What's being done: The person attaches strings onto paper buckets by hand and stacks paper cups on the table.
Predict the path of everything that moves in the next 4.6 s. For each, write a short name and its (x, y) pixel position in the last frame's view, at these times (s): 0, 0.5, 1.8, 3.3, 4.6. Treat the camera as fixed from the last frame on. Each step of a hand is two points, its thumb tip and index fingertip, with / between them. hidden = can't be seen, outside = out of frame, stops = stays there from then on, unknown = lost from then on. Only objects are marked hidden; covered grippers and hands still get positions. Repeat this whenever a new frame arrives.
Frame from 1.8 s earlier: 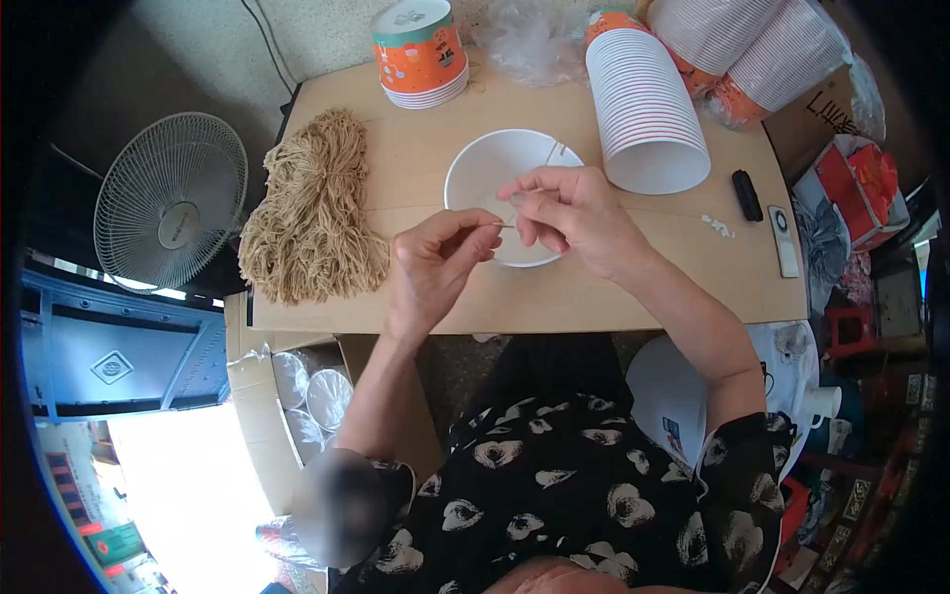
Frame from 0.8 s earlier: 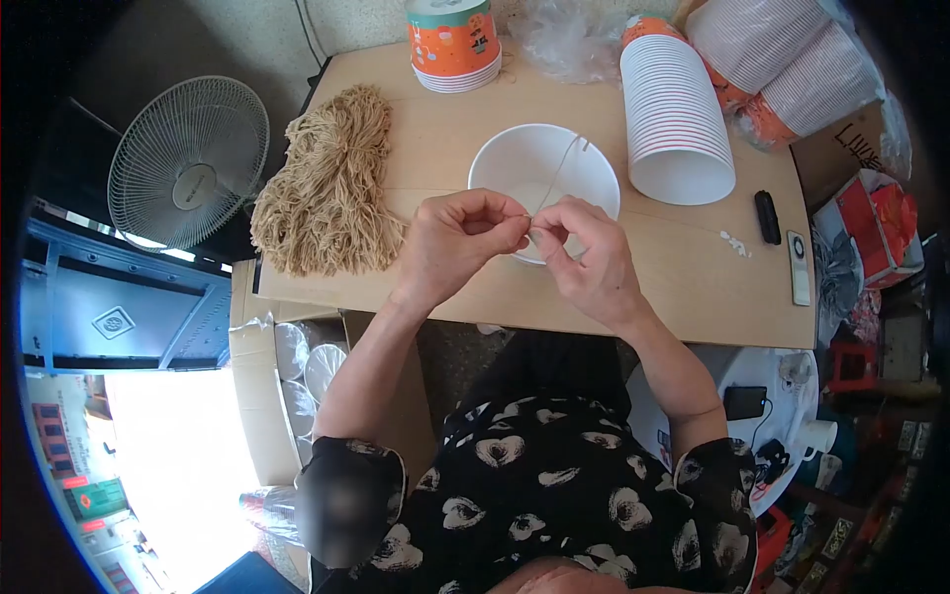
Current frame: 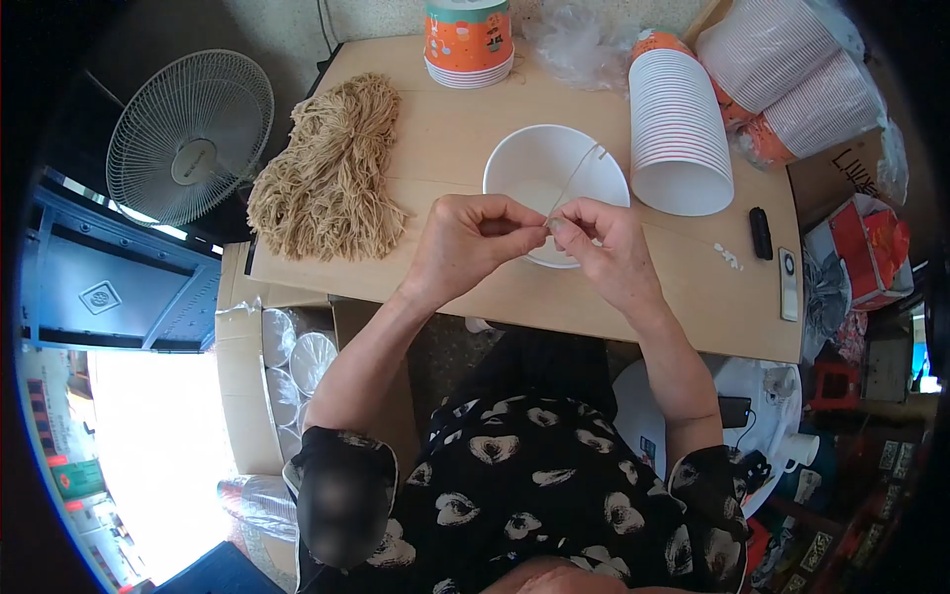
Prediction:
orange printed paper bucket: (555, 184) (555, 184) (555, 184) (555, 184) (575, 197)
tan twine string: (557, 203) (558, 211) (560, 213) (579, 203) (597, 273)
left hand: (537, 234)/(537, 227) (533, 229)/(537, 225) (538, 229)/(537, 227) (545, 235)/(552, 197) (525, 216)/(519, 166)
right hand: (555, 226)/(550, 231) (563, 203)/(559, 195) (568, 216)/(564, 206) (578, 201)/(576, 209) (611, 286)/(608, 279)

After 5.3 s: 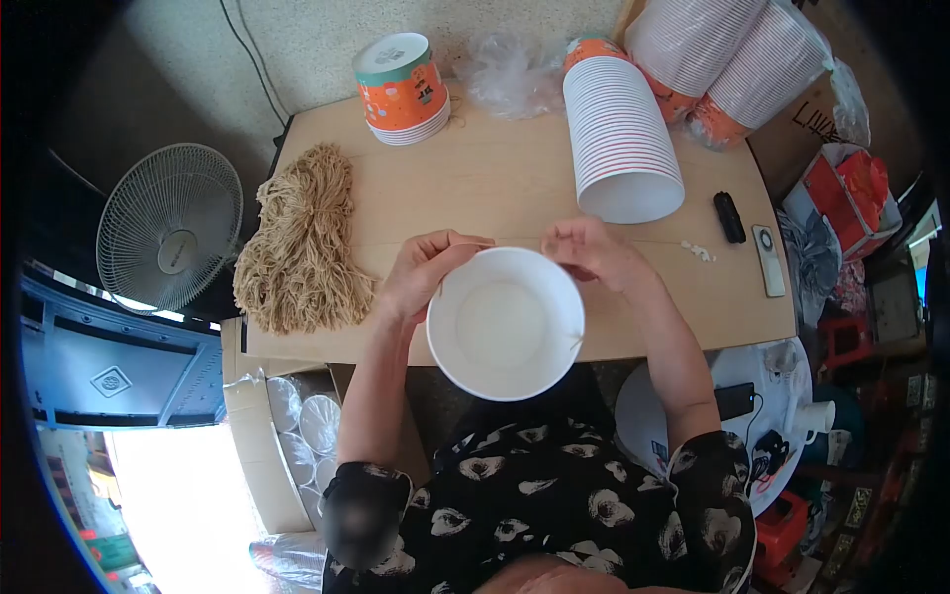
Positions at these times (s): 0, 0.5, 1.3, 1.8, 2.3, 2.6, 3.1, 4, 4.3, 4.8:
orange printed paper bucket: (505, 322) (502, 301) (383, 29) (401, 75) (401, 87) stops
orange printed paper bucket: (629, 193) (629, 193) (629, 193) (629, 193) (629, 193) (629, 193) (646, 196) (572, 266) (525, 268) (513, 251)
left hand: (474, 247)/(485, 250) (395, 269)/(415, 254) (370, 44)/(326, 1) (423, 66)/(369, 47) (478, 110)/(454, 83) (606, 185)/(599, 169) (612, 184)/(615, 182) (515, 262)/(522, 249) (445, 243)/(458, 260) (428, 260)/(430, 235)
right hand: (543, 250)/(545, 257) (566, 256)/(548, 257) (439, 8)/(425, 1) (500, 55)/(482, 41) (771, 456)/(748, 502) (789, 508)/(761, 525) (795, 535)/(773, 537) (578, 346)/(637, 261) (537, 337)/(578, 239) (512, 293)/(545, 209)

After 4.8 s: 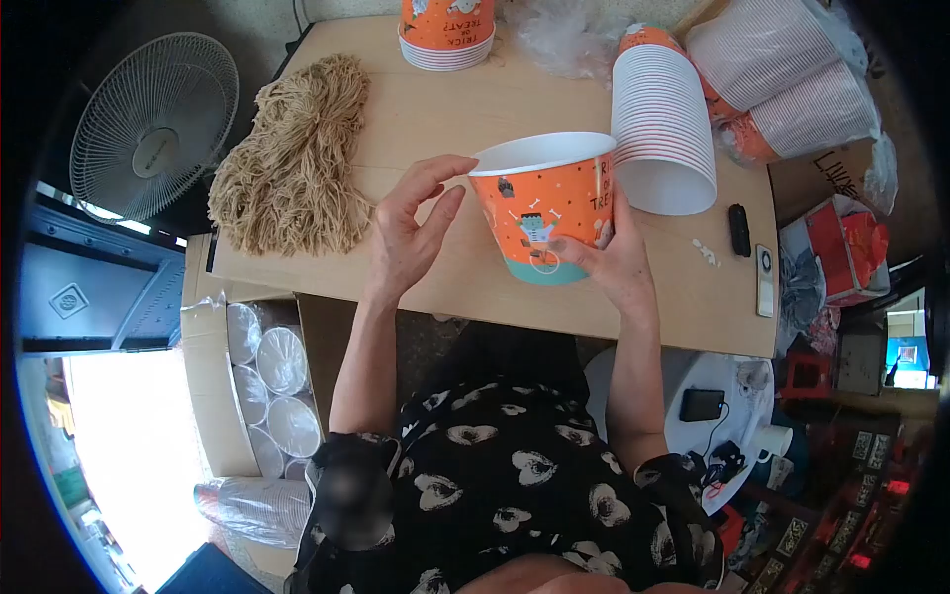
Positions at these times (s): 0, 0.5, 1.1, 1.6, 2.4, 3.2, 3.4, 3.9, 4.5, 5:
orange printed paper bucket: (543, 205) (537, 206) (527, 210) (528, 216) (536, 225) (537, 238) (535, 239) (516, 245) (510, 254) (515, 254)
left hand: (459, 192)/(468, 163) (483, 191)/(491, 168) (485, 208)/(493, 191) (488, 211)/(494, 200) (507, 253)/(510, 236) (506, 334)/(547, 321) (384, 333)/(414, 320) (500, 189)/(506, 171) (496, 188)/(497, 183) (487, 193)/(489, 188)
right hand: (552, 248)/(592, 169) (552, 265)/(597, 187) (530, 274)/(590, 193) (529, 284)/(594, 203) (533, 302)/(603, 218) (530, 324)/(606, 220) (531, 322)/(608, 218) (511, 326)/(591, 222) (511, 338)/(589, 233) (509, 335)/(588, 237)

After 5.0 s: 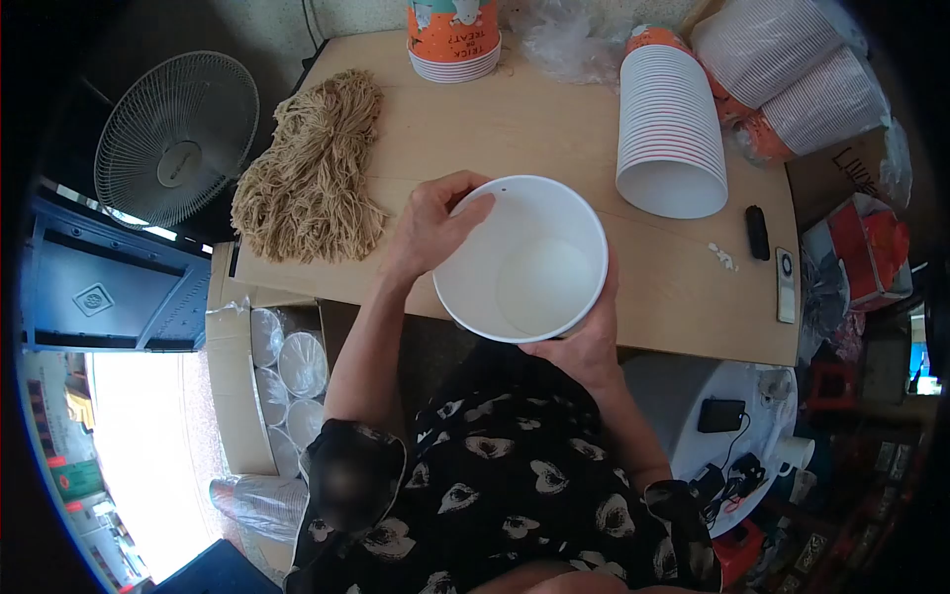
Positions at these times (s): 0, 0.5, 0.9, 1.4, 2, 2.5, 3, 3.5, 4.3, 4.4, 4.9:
orange printed paper bucket: (521, 260) (552, 189) stops
left hand: (488, 199)/(492, 194) (432, 563)/(504, 514) outside outside outside outside unknown
right hand: (512, 340)/(590, 240) (565, 279)/(640, 227) (726, 576)/(815, 555) unknown

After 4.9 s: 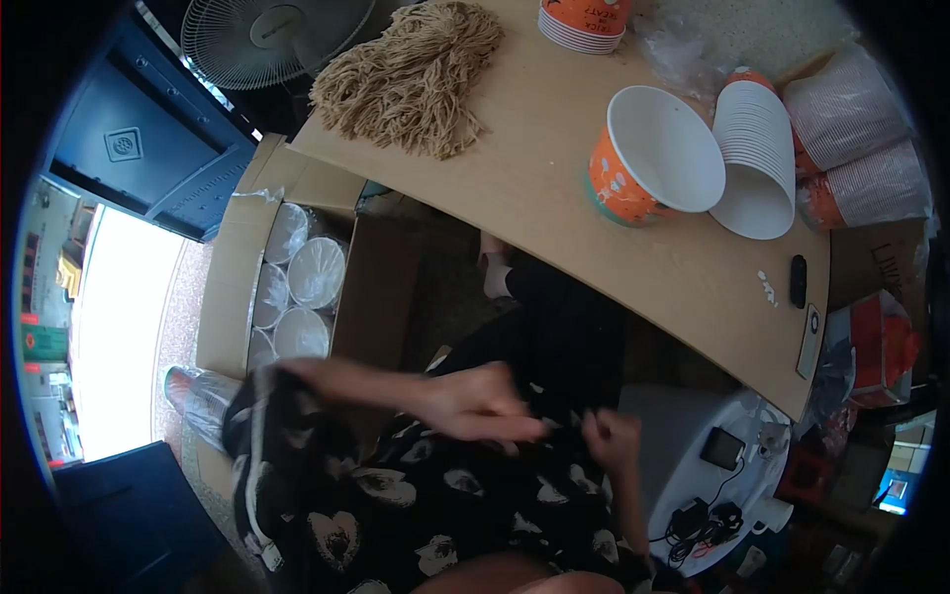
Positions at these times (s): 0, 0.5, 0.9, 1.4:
left hand: (531, 434)/(481, 439) outside (452, 377)/(426, 397) (460, 314)/(455, 313)
right hand: (583, 414)/(597, 433) (446, 323)/(469, 324) (628, 503)/(639, 516) (601, 417)/(635, 457)

